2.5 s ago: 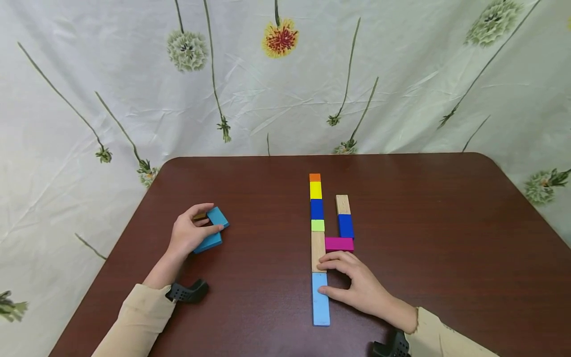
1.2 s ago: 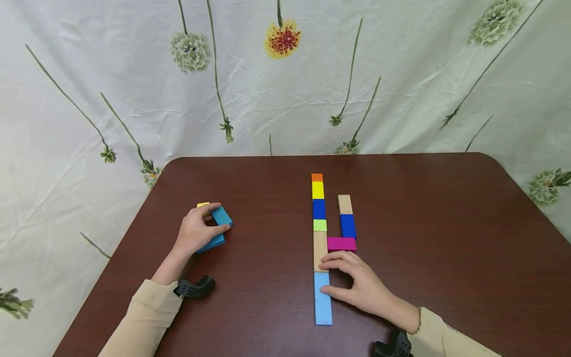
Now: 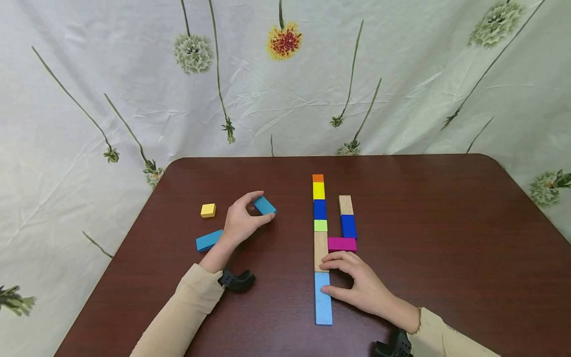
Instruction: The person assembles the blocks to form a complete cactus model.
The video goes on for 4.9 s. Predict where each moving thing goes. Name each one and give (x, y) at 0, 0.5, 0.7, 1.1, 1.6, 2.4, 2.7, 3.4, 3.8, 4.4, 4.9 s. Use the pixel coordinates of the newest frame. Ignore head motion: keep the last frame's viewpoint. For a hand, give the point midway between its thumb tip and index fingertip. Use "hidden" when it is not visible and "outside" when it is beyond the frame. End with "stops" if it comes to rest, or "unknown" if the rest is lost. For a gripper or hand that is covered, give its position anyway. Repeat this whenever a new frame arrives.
teal rectangular block: (265, 206) (289, 204) (295, 205) (295, 209) (297, 212) (300, 213) stops
left hand: (256, 203) (282, 201) (288, 202) (288, 205) (282, 209) (284, 213) (285, 213) (285, 212) (285, 212) (274, 215) (235, 221)

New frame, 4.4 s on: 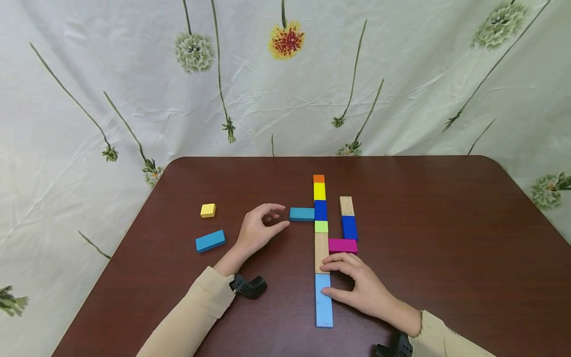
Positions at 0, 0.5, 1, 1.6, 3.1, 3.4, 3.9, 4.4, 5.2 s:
teal rectangular block: (211, 241) (211, 241) (211, 241) (212, 241) (217, 244) (220, 235) (243, 221) (267, 204) (286, 195)
left hand: (275, 216) (236, 222) (199, 223) (197, 233) (208, 243) (211, 233) (233, 219) (257, 203) (276, 191)

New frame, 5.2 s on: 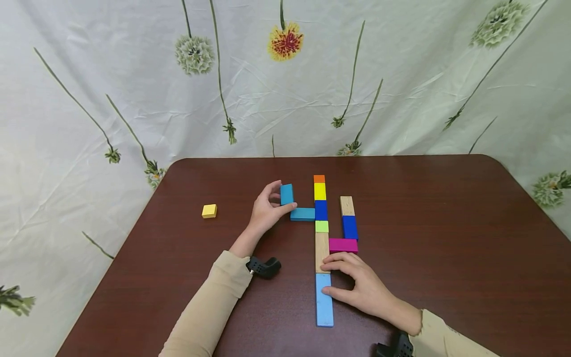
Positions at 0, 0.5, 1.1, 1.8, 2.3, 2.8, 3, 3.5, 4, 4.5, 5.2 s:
left hand: (277, 192) (283, 190) (283, 191) (283, 192) (281, 190) (281, 192) (281, 192) (281, 193) (275, 188) (246, 175) (211, 186)

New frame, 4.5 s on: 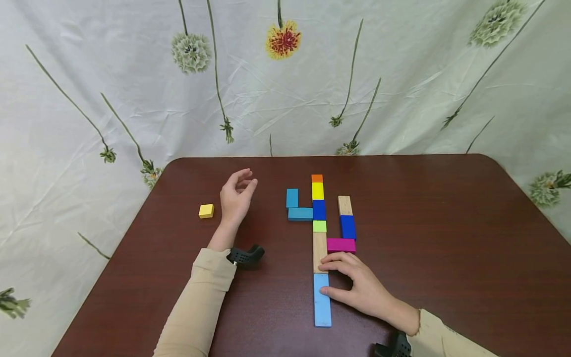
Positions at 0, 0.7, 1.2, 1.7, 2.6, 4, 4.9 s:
small yellow square block: (206, 211) (206, 211) (206, 211) (206, 210) (213, 206) (265, 182) (290, 180)
left hand: (243, 175) (208, 186) (197, 197) (198, 205) (203, 203) (255, 179) (280, 176)

